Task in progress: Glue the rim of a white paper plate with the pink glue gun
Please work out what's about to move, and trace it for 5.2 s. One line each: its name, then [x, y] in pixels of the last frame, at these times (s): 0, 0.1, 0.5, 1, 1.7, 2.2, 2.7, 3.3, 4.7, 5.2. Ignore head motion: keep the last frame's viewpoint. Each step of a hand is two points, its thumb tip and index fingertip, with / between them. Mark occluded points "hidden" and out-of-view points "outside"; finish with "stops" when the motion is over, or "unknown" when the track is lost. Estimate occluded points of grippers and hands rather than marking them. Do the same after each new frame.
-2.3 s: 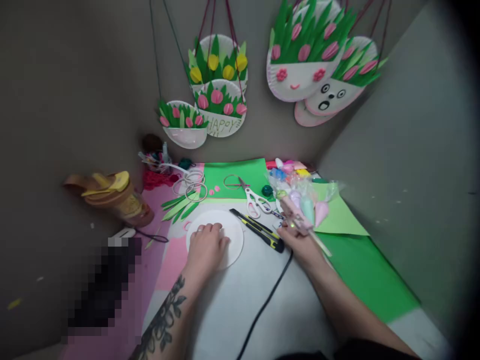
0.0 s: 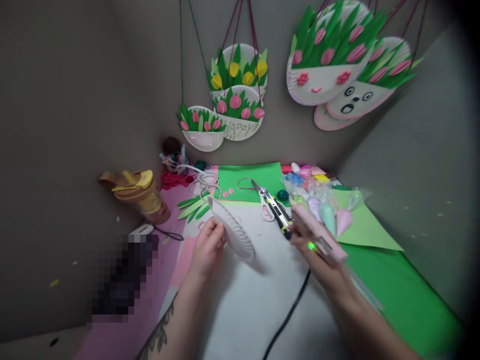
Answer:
pink glue gun: [318, 235] [317, 241] [311, 276] [310, 277] [309, 274] [312, 277] [313, 275] [311, 274] [309, 276] [308, 278]
left hand: [223, 223]/[229, 221] [227, 226]/[230, 227] [239, 237]/[237, 233] [241, 239]/[240, 229] [243, 241]/[242, 228] [231, 231]/[229, 221] [236, 234]/[234, 226] [243, 237]/[243, 230] [242, 244]/[252, 236] [242, 246]/[256, 241]

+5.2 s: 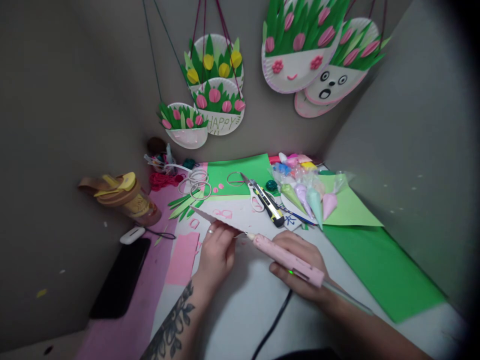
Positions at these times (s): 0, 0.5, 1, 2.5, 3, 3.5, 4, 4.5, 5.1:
white paper plate: [221, 222] [211, 221] [215, 222] [222, 220] [228, 224] [217, 224] stops
pink glue gun: [288, 260] [286, 256] [288, 258] [290, 272] [280, 328] [292, 262] [288, 261] stops
left hand: [229, 239]/[242, 232] [220, 231]/[222, 222] [223, 233]/[224, 222] [218, 224]/[216, 220] [223, 227]/[218, 221] [217, 226]/[208, 213] [223, 227]/[211, 211] [228, 229]/[214, 212] [226, 228]/[211, 208]
right hand: [269, 264]/[266, 254] [269, 260]/[268, 252] [270, 262]/[267, 253] [264, 268]/[258, 259] [264, 332]/[248, 319] [272, 264]/[265, 247] [269, 265]/[261, 250] stops

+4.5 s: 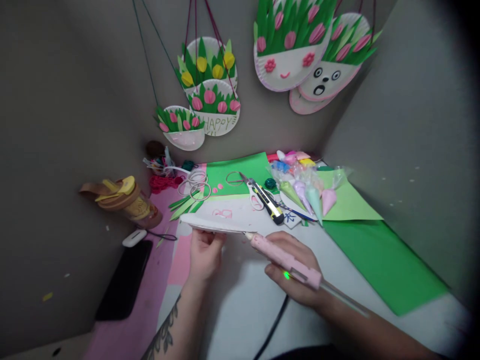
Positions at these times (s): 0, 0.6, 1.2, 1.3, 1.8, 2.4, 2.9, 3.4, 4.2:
white paper plate: [214, 224] [211, 222] [208, 221] [207, 221] [210, 222] [208, 221] [207, 222] [204, 226] [203, 227]
pink glue gun: [286, 260] [285, 256] [283, 252] [282, 250] [284, 254] stops
left hand: [226, 228]/[213, 212] [224, 227]/[210, 209] [216, 226]/[205, 210] [213, 225]/[202, 210] [221, 227]/[206, 209] [218, 225]/[204, 209] [221, 226]/[208, 211] [220, 228]/[210, 217] [221, 231]/[211, 221]

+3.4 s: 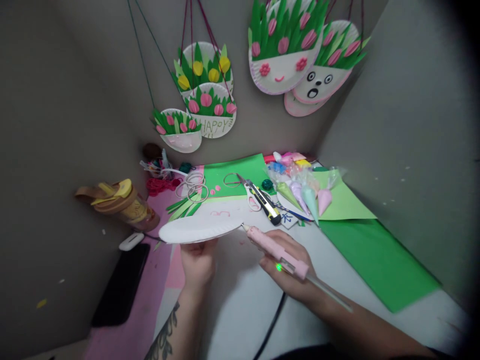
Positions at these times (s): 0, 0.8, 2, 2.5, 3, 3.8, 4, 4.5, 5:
white paper plate: [201, 228] [201, 229] [204, 225] [208, 226] [210, 226] stops
pink glue gun: [277, 252] [278, 255] [281, 256] [280, 256] [281, 257] [282, 263] stops
left hand: [217, 230]/[207, 219] [219, 233]/[208, 223] [211, 228]/[200, 212] [215, 230]/[202, 211] [220, 231]/[206, 210] [225, 231]/[212, 213] stops
right hand: [262, 257]/[259, 247] [263, 259]/[257, 246] [264, 261]/[257, 248] [263, 260]/[259, 250] [263, 262]/[258, 249] [263, 268]/[254, 253] [263, 268]/[256, 255] [262, 264]/[257, 252] [263, 267]/[259, 258]

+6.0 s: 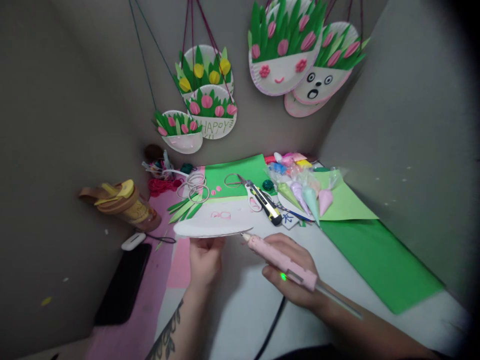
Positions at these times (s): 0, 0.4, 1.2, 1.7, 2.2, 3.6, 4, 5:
white paper plate: [212, 228] [212, 228] [211, 227] [210, 228] [206, 225] hidden hidden [151, 279]
pink glue gun: [282, 261] [283, 261] [281, 260] [280, 259] [279, 252] [302, 221] [261, 265] [267, 211]
left hand: [225, 230]/[212, 214] [224, 230]/[211, 213] [223, 231]/[209, 213] [223, 231]/[211, 215] [211, 230]/[202, 212] unknown
right hand: [264, 267]/[260, 259] [264, 267]/[256, 252] [264, 265]/[255, 250] [263, 264]/[256, 250] [261, 258]/[258, 246] [286, 222]/[278, 222] [257, 249]/[241, 261] [274, 197]/[262, 201]

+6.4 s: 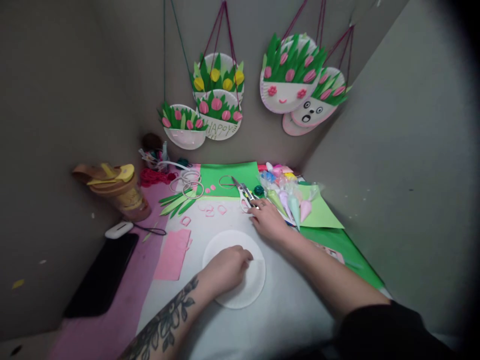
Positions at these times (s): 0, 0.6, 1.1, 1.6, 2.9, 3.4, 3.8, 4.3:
white paper plate: [234, 268] [232, 262] [234, 273] [235, 278] [215, 287] [210, 289] [214, 293] [215, 295]
black and yellow utility knife: [250, 196] [257, 202] stops
left hand: [244, 264]/[254, 262] [240, 259]/[250, 256] [243, 269]/[253, 267] [245, 271]/[255, 269] [223, 278]/[235, 280] [220, 281]/[230, 283] [225, 286]/[234, 286] [224, 287]/[236, 286]
right hand: [254, 219]/[247, 216] [254, 200]/[251, 201] [234, 219]/[235, 207] [217, 215]/[224, 198] [215, 218]/[219, 197] [212, 223]/[217, 202] [214, 219]/[226, 200] [204, 212]/[211, 195]

